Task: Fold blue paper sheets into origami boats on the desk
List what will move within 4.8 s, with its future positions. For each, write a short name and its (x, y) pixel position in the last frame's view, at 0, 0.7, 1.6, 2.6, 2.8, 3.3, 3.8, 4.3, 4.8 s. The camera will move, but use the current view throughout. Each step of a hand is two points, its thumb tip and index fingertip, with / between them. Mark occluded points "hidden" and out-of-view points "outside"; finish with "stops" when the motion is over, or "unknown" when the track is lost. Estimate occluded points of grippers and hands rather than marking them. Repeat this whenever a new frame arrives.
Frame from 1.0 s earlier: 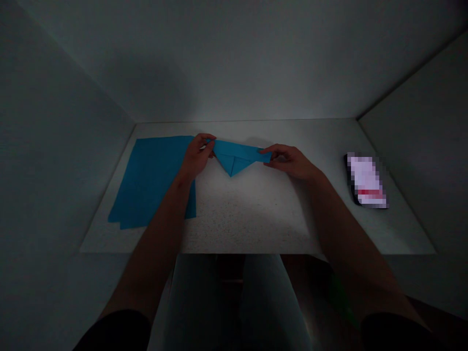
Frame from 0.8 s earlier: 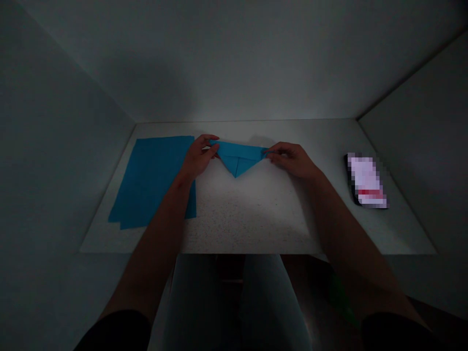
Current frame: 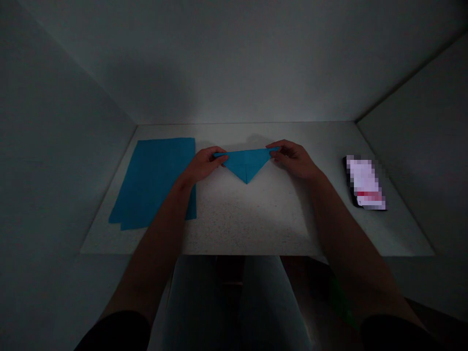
blue origami paper boat: (247, 163) (243, 171) (240, 160) (246, 152) (246, 156) (248, 156) (260, 175) (255, 199) (258, 202)
left hand: (228, 157)/(226, 157) (236, 158)/(236, 148) (230, 145)/(235, 157) (240, 157)/(236, 152) (239, 161)/(237, 149) (238, 158)/(236, 156) (253, 190)/(250, 190) (260, 218)/(248, 202) (260, 222)/(251, 209)
right hand: (271, 155)/(267, 150) (261, 165)/(263, 163) (249, 171)/(255, 164) (262, 155)/(259, 153) (259, 159)/(256, 148) (260, 155)/(262, 152) (261, 183)/(263, 168) (260, 215)/(258, 198) (260, 218)/(256, 197)

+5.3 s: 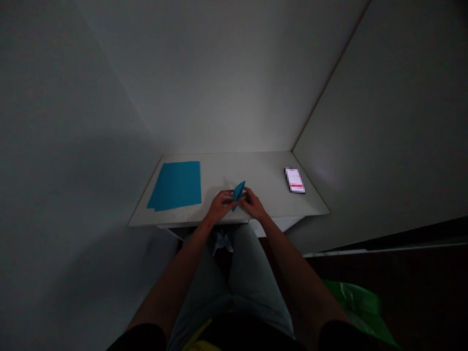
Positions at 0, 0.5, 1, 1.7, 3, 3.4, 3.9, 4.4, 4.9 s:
blue origami paper boat: (238, 191) (235, 195) (236, 199) (235, 191) (223, 196) (238, 185) (274, 166) stops
left hand: (237, 203)/(232, 197) (227, 195)/(229, 195) (232, 195)/(231, 197) (227, 192)/(221, 191) (204, 187)/(209, 191) (209, 188)/(211, 187) (218, 193)/(218, 196) (216, 195)/(214, 195) (196, 203)/(195, 196)
right hand: (238, 200)/(239, 188) (244, 196)/(240, 194) (240, 195)/(242, 199) (248, 190)/(252, 194) (235, 204)/(234, 201) (247, 202)/(242, 200) (277, 180)/(274, 180) (277, 177)/(282, 164) (259, 200)/(262, 191)

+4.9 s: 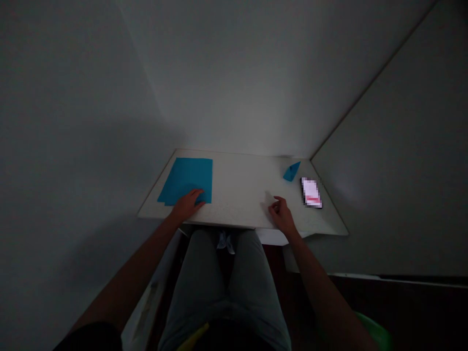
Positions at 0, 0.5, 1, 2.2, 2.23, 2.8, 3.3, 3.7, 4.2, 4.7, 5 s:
blue paper sheet: (190, 180) (192, 174) (242, 194) (244, 196) (244, 196) (243, 192) (239, 195) stops
left hand: (205, 202)/(205, 194) (197, 186)/(202, 184) (244, 215)/(252, 214) (225, 207)/(224, 208) (225, 205)/(223, 209) (226, 200)/(220, 189) (236, 206)/(238, 197) (235, 205)/(238, 198) (239, 209)/(238, 200) (237, 204)/(238, 200) (237, 204)/(238, 200)
right hand: (271, 208)/(274, 199) (268, 206)/(269, 199) (259, 214)/(263, 194) (260, 209)/(258, 213) (260, 208)/(260, 214) (262, 204)/(267, 190) (245, 222)/(242, 209) (246, 223)/(244, 218) (252, 199)/(250, 201) (247, 214)/(245, 200) (242, 217)/(242, 204)

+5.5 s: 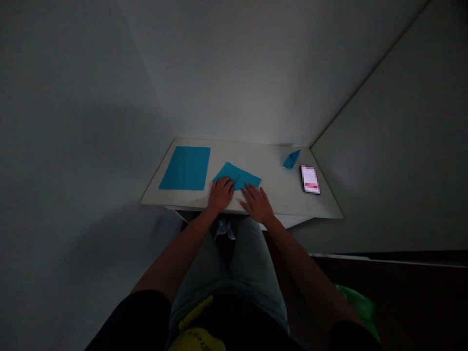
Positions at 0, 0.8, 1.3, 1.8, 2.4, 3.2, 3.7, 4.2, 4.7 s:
blue paper sheet: (237, 178) (241, 180) (244, 183) (245, 182) (245, 183) (245, 184) (243, 185) (246, 182) (244, 187)
left hand: (233, 188)/(235, 182) (239, 198)/(240, 188) (235, 196)/(223, 183) (239, 193)/(234, 191) (230, 185)/(226, 178) (235, 188)/(237, 176) (231, 185)/(227, 171) (240, 190)/(240, 181) (238, 193)/(239, 186)
right hand: (241, 201)/(241, 189) (248, 185)/(252, 176) (250, 188)/(256, 179) (249, 189)/(254, 181) (247, 191)/(251, 182) (245, 194)/(251, 181) (252, 193)/(254, 187) (257, 200)/(255, 196) (256, 194)/(258, 184)

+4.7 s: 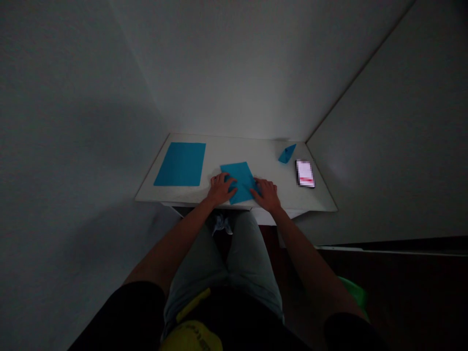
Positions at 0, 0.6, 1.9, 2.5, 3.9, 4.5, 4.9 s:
left hand: (234, 188)/(235, 181) (232, 196)/(232, 185) (233, 197)/(231, 184) (233, 196)/(233, 183) (231, 194)/(235, 184) (236, 198)/(237, 189) (229, 172)/(229, 170)
right hand: (251, 189)/(254, 179) (248, 192)/(250, 184) (247, 188)/(243, 179) (254, 185)/(255, 174) (251, 194)/(249, 189) (252, 191)/(252, 179) (259, 183)/(257, 179)

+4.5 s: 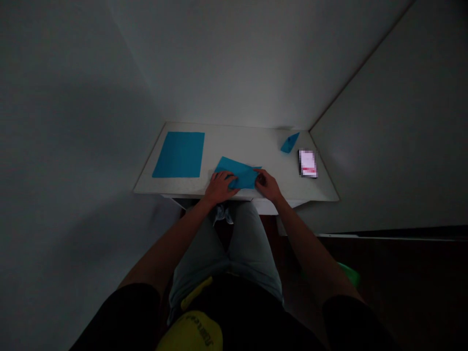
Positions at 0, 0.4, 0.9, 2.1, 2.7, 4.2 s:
blue paper sheet: (238, 174) (241, 166) (236, 167) (237, 177) (233, 182) (241, 183)
left hand: (238, 189)/(238, 179) (230, 162)/(230, 160) (231, 169)/(227, 165) (226, 169)/(220, 168) (228, 175)/(226, 170) (239, 188)/(242, 180)
right hand: (254, 182)/(254, 169) (262, 174)/(259, 169) (249, 180)/(253, 174) (254, 178)/(252, 176) (246, 186)/(244, 180) (249, 182)/(245, 180)

